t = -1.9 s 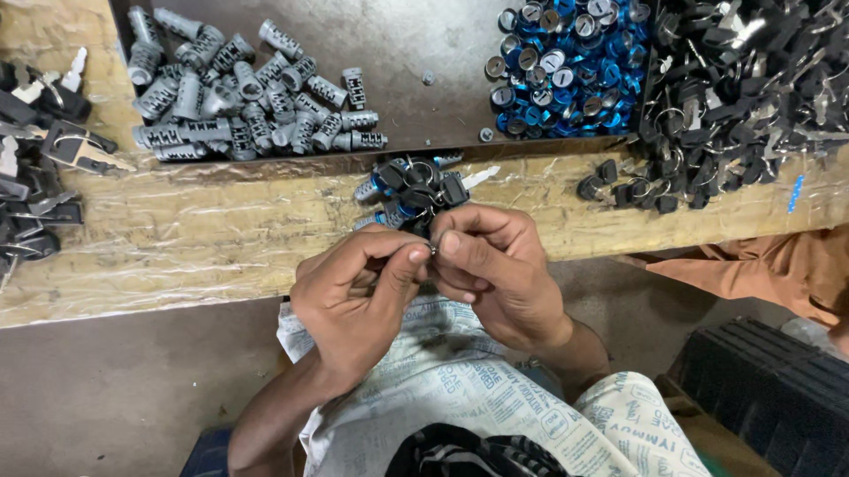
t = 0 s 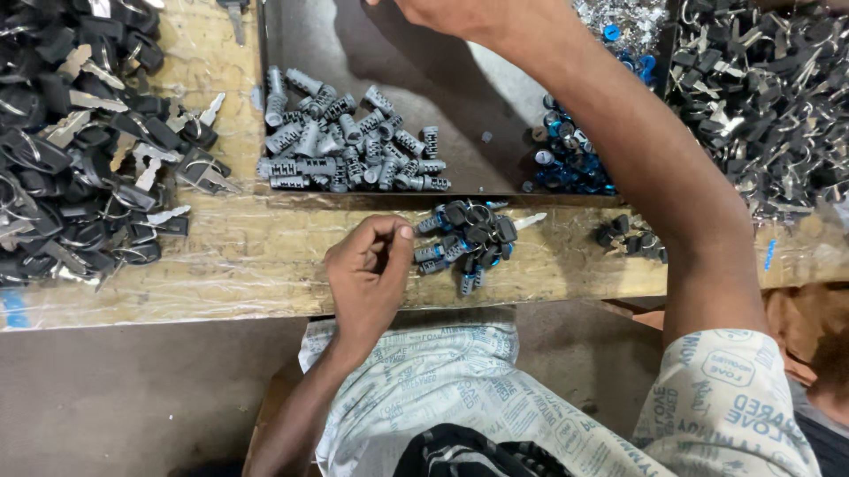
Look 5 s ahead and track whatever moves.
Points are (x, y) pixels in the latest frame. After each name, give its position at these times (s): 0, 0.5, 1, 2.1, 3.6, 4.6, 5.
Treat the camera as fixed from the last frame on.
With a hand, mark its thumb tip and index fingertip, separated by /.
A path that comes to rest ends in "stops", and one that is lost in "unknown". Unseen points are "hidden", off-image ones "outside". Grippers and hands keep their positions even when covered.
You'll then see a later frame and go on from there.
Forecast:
grey lock cylinder: (302, 82) (302, 82) (302, 82) (302, 82) (467, 257) (469, 279) (458, 279)
left hand: (403, 231)/(407, 234) (439, 264)/(451, 270) (438, 280)/(451, 277) (414, 240)/(423, 241) (432, 262)/(448, 277) (456, 273)/(448, 276) (447, 279)/(438, 279)

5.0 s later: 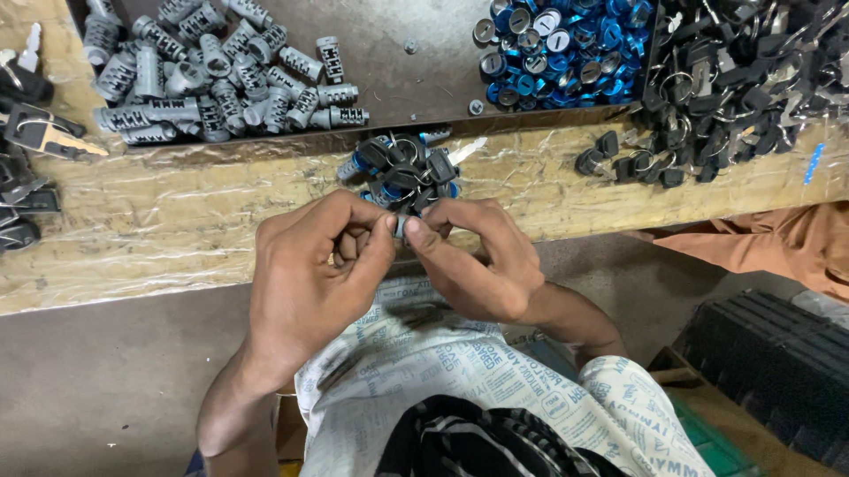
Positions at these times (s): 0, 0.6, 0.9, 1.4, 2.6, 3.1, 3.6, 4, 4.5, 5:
bunch of black keys with lock cylinders: (405, 170) (405, 170) (405, 170) (405, 170) (405, 170) (402, 179) (483, 232) (508, 240) (447, 289) (415, 274)
grey lock cylinder: (401, 227) (402, 236) (337, 214) (318, 206) (434, 294) (300, 230) (306, 190) (293, 175) (368, 214) (402, 207)
blue lock cap: hidden hidden hidden outside hidden (303, 226) (308, 186) (295, 169) (372, 208) (406, 199)
left hand: (388, 227)/(379, 228) (417, 252)/(387, 225) (326, 204)/(325, 191) (315, 206)/(307, 192) (450, 302)/(455, 286) (303, 230)/(303, 218) (314, 188)/(311, 178) (297, 168)/(300, 159) (373, 218)/(376, 201) (402, 202)/(413, 187)
right hand: (423, 229)/(413, 219) (369, 243)/(396, 214) (462, 122)/(462, 99) outside (432, 307)/(445, 290) (438, 196)/(453, 168) (561, 165)/(522, 170) (513, 133)/(488, 153) (439, 220)/(438, 214) (414, 211)/(420, 197)

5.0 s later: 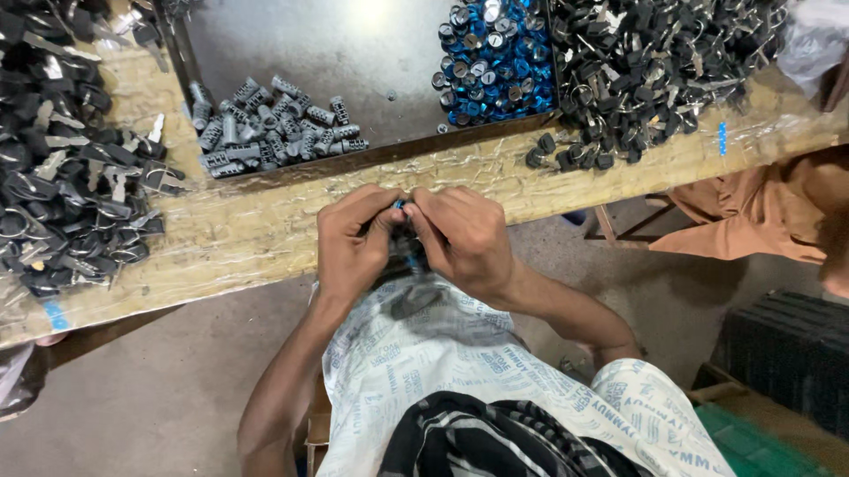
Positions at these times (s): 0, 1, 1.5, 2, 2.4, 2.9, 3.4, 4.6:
bunch of black keys with lock cylinders: (411, 245) (396, 207) (395, 207) (407, 214) (400, 203) stops
tiny metal lock shutter: hidden hidden hidden hidden hidden hidden (396, 226) (372, 228)
left hand: (400, 211)/(405, 196) (405, 238)/(363, 189) (416, 244)/(393, 197) (416, 247)/(413, 213) (353, 208)/(349, 195) (346, 219)/(348, 215) (381, 237)/(396, 233) (364, 225)/(372, 227)
right hand: (406, 208)/(409, 197) (416, 225)/(411, 196) (422, 217)/(425, 191) (439, 231)/(440, 222) (497, 81)/(496, 67) outside (397, 225)/(391, 210) (407, 201)/(406, 201)

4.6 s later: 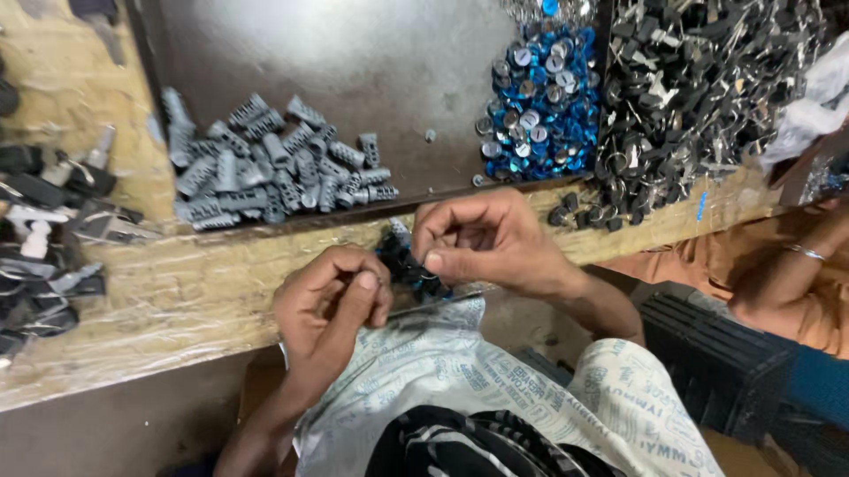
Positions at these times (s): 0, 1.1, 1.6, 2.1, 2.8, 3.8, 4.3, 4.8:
grey lock cylinder: (199, 208) (199, 208) (199, 208) (199, 208) (199, 208) (189, 196) (369, 63) (421, 262)
tiny metal lock shutter: (378, 276) hidden hidden hidden (400, 282) (340, 246) (372, 252) (406, 259)
left hand: (369, 272)/(379, 274) (354, 243)/(357, 245) (379, 252)/(377, 252) (352, 240)/(356, 241) (382, 276)/(396, 271) (335, 249)/(329, 246) (332, 249)/(337, 255) (395, 261)/(408, 269)
right hand: (431, 258)/(425, 253) (403, 41)/(393, 27) outside (350, 29)/(346, 26) (406, 284)/(422, 282) (245, 212)/(217, 172) (379, 71)/(372, 38) (428, 270)/(427, 244)

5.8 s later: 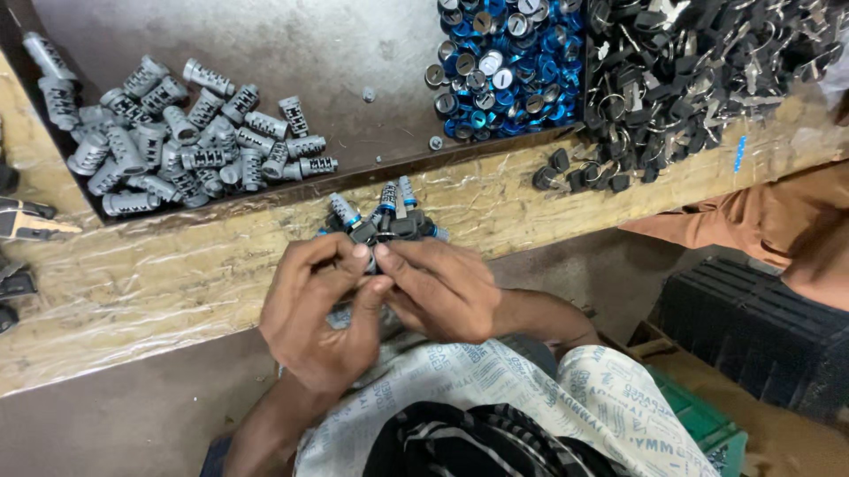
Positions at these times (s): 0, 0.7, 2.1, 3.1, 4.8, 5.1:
bunch of black keys with lock cylinders: (385, 223) (385, 223) (385, 223) (409, 236) hidden hidden
grey lock cylinder: (371, 258) (298, 247) (411, 310) (340, 262) hidden hidden
blue lock cap: hidden hidden (413, 308) (342, 261) hidden hidden
left hand: (379, 267)/(359, 247) (299, 246)/(288, 238) (443, 316)/(449, 292) (347, 259)/(347, 239) (246, 243)/(276, 230) (259, 249)/(284, 240)
right hand: (375, 267)/(379, 245) (417, 61)/(413, 39) (409, 321)/(416, 308) (446, 263)/(442, 253) outside outside

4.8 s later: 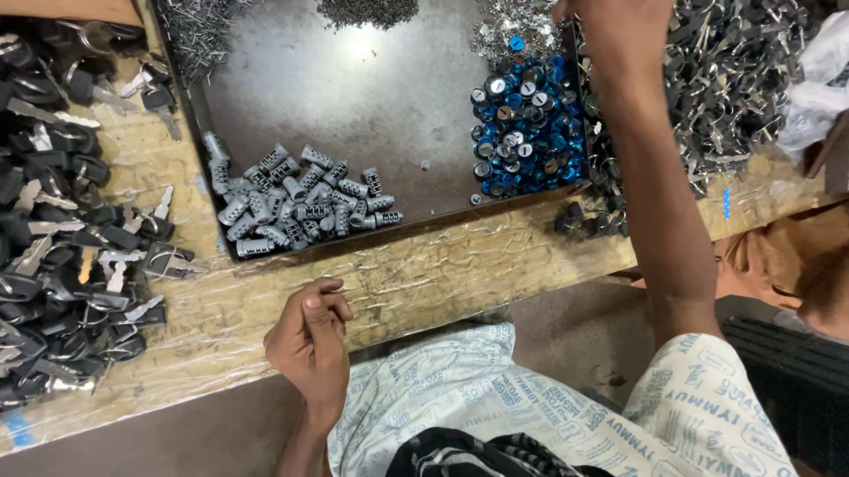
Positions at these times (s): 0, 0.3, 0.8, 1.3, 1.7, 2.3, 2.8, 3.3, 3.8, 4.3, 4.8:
tiny metal lock shutter: hidden hidden hidden (371, 284) (388, 283) (395, 295) (430, 296) (365, 281) (340, 292) (353, 287) (445, 324)
left hand: (316, 291)/(337, 281) (325, 297)/(343, 291) (353, 293)/(358, 282) (369, 286)/(376, 273) (385, 284)/(387, 281) (386, 295)/(393, 299) (420, 298)/(418, 296) (358, 285)/(359, 286) (332, 294)/(336, 294) (345, 289)/(347, 292) (435, 322)/(435, 320)
right hand: (552, 4)/(539, 11) (482, 70)/(492, 62) (442, 183)/(440, 177) (411, 223)/(387, 214) (396, 79)/(390, 68) (417, 267)/(418, 263) (438, 293)/(439, 287) (465, 249)/(468, 243) (467, 259)/(466, 247) (442, 290)/(435, 276) (458, 319)/(455, 315)

